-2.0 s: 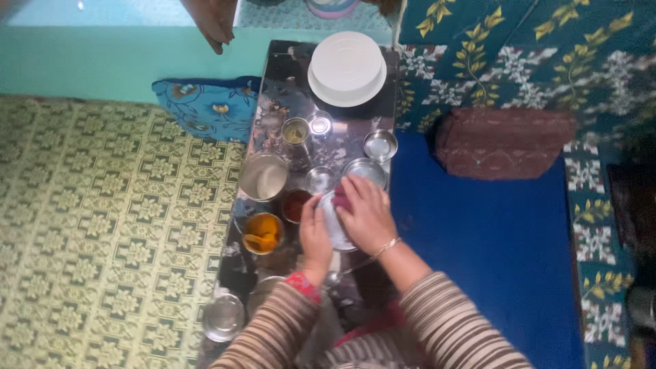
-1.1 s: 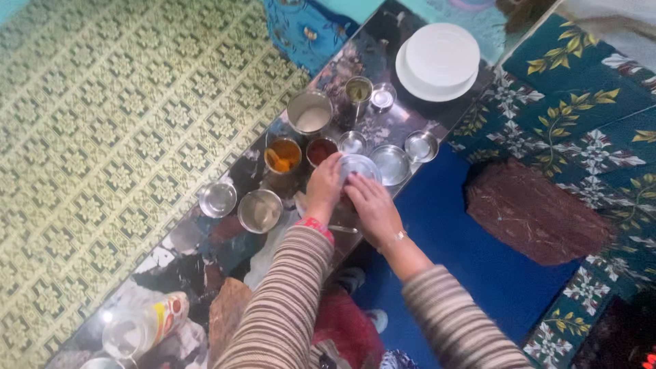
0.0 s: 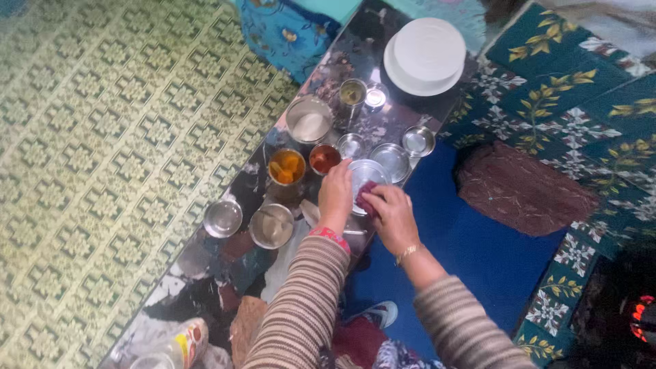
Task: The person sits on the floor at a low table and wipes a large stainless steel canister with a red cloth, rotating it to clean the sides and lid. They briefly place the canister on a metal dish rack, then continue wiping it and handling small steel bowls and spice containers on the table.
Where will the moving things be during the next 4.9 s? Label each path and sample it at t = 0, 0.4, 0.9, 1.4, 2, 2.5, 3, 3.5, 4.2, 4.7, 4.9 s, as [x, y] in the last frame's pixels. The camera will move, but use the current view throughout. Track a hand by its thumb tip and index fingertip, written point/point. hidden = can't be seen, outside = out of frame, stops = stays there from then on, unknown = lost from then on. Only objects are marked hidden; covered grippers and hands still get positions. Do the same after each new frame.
dark red cloth: [367, 197] [376, 174] [359, 171] [383, 194] [392, 191] [365, 172] [371, 176] [393, 211] [371, 187] [394, 187] [389, 206]
left hand: [349, 172]/[349, 160] [351, 177]/[344, 166] [342, 185]/[337, 176] [347, 185]/[344, 177] [352, 204]/[330, 195] [350, 199]/[330, 186] [348, 194]/[335, 183] [348, 191]/[330, 182] [341, 189]/[336, 177] [324, 196]/[327, 181] [359, 212]/[332, 183]
right hand: [372, 215]/[363, 195] [375, 180]/[378, 162] [362, 181]/[350, 167] [376, 198]/[385, 173] [381, 195]/[395, 176] [364, 180]/[350, 165] [367, 182]/[354, 166] [383, 200]/[392, 187] [373, 198]/[364, 180] [398, 179]/[391, 168] [395, 191]/[387, 185]

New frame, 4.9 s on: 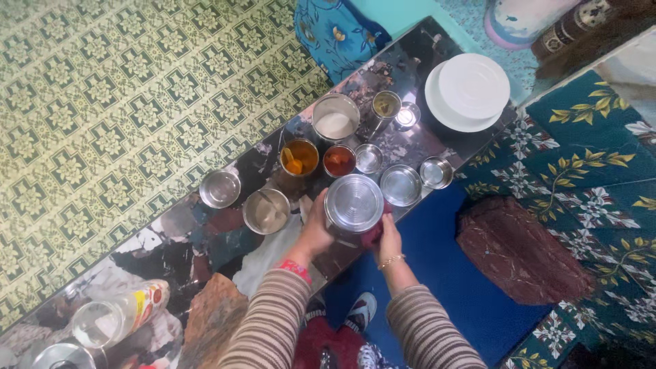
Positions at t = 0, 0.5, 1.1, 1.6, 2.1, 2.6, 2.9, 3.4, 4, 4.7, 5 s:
large stainless steel canister: [354, 207] [366, 203] [369, 161] [408, 163] [460, 215] [447, 249] [448, 207] [404, 186] [436, 229] [503, 280] outside
dark red cloth: [375, 228] [404, 217] [429, 293] [565, 223] outside hidden outside outside hidden hidden outside
left hand: [344, 225]/[327, 188] [361, 232]/[338, 178] [315, 196]/[363, 163] [366, 256]/[399, 160] [339, 279]/[439, 197] [349, 323]/[448, 227] [359, 251]/[436, 191] [300, 220]/[401, 186] [372, 321]/[444, 240] [428, 338]/[508, 296] [455, 368]/[521, 316]
right hand: [386, 214]/[380, 206] [411, 208]/[412, 190] [413, 317]/[490, 262] [509, 281]/[655, 191] outside/[647, 169] unknown

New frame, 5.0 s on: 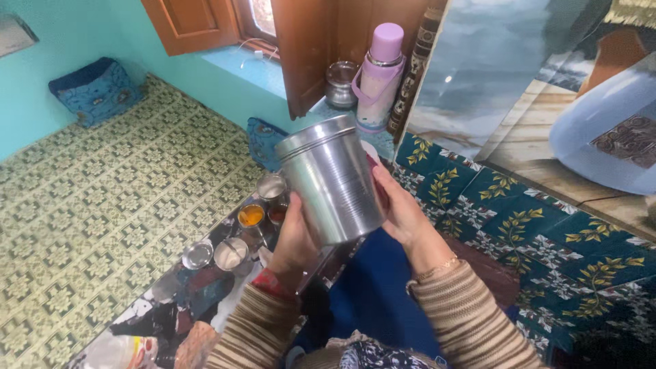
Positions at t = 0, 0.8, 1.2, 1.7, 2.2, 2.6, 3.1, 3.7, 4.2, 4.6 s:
large stainless steel canister: [331, 180] [344, 190] [320, 170] [335, 170] [344, 185] [324, 163] [344, 160] [357, 174] [346, 173] [347, 168]
dark red cloth: [377, 182] [375, 132] [372, 190] [382, 180] [376, 140] [364, 172] [399, 168] [391, 135] [394, 165] [391, 190]
left hand: [296, 192]/[327, 181] [312, 203]/[337, 188] [296, 189]/[328, 171] [323, 195]/[318, 165] [319, 191]/[336, 181] [320, 181]/[329, 161] [335, 187]/[333, 158] [334, 191]/[358, 173] [315, 192]/[348, 176] [343, 198]/[332, 161]
right hand: [377, 169]/[360, 149] [363, 155]/[367, 116] [358, 214]/[369, 166] [366, 210]/[376, 162] [361, 171]/[361, 121] [349, 213]/[349, 177] [386, 178]/[392, 144] [372, 166]/[376, 114] [390, 179]/[378, 149] [373, 217]/[395, 159]

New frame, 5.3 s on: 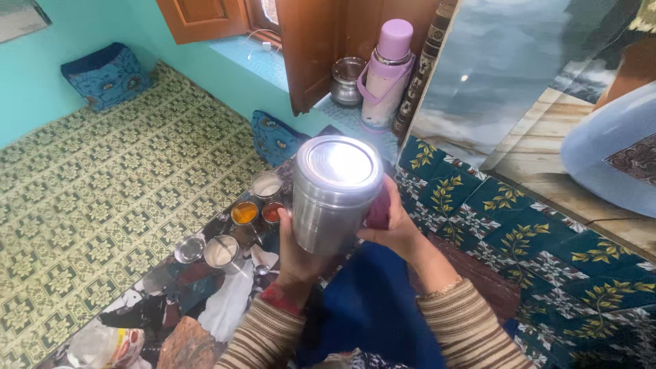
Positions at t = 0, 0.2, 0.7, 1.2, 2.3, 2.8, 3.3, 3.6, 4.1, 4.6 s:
large stainless steel canister: [334, 195] [333, 200] [337, 219] [327, 223] [298, 217] [287, 218] [274, 200] [274, 202] [260, 206] [286, 207]
dark red cloth: [379, 208] [399, 186] [369, 199] [362, 204] [334, 186] [298, 191] [289, 195] [298, 166] [278, 170] [331, 154]
left hand: [278, 207]/[329, 193] [271, 212]/[314, 195] [288, 224]/[311, 195] [284, 223]/[302, 197] [255, 229]/[262, 201] [234, 212]/[277, 208] [226, 210]/[252, 195] [218, 209]/[247, 190] [213, 214]/[239, 193] [269, 231]/[272, 189]
right hand: [361, 236]/[378, 171] [382, 214]/[389, 165] [389, 208]/[369, 184] [370, 248]/[358, 209] [319, 209]/[328, 162] [299, 233]/[290, 171] [276, 223]/[281, 190] [291, 182]/[295, 159] [271, 191]/[279, 158] [330, 161]/[330, 148]

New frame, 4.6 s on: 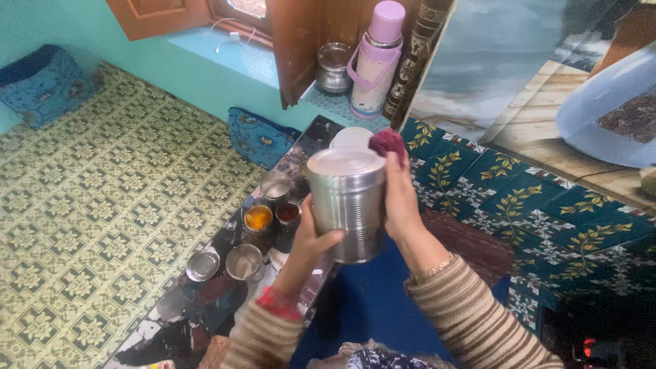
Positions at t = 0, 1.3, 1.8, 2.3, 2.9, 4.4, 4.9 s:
large stainless steel canister: [347, 205] [432, 212] [512, 206] outside outside outside outside
dark red cloth: [387, 145] [511, 183] [581, 247] outside outside outside outside
left hand: [342, 233]/[320, 188] [411, 218]/[424, 193] [517, 232]/[507, 190] outside outside outside outside
right hand: [392, 153]/[381, 138] [481, 207]/[504, 151] [528, 275]/[597, 237] outside outside outside outside

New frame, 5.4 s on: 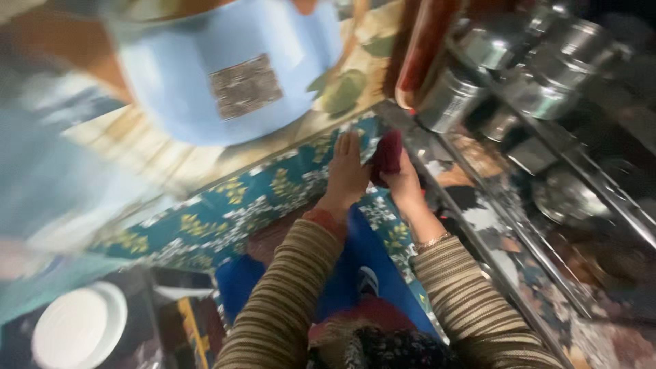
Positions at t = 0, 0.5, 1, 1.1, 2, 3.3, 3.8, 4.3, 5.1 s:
dark red cloth: [386, 156] [260, 214] [165, 320] [152, 342] outside outside outside outside outside
left hand: [368, 165]/[352, 132] [251, 226]/[205, 215] [169, 340]/[104, 353] [159, 362]/outside outside outside outside outside outside
right hand: [381, 175]/[391, 141] [268, 229]/[256, 203] [182, 329]/[149, 312] [169, 353]/[135, 335] outside outside outside outside outside

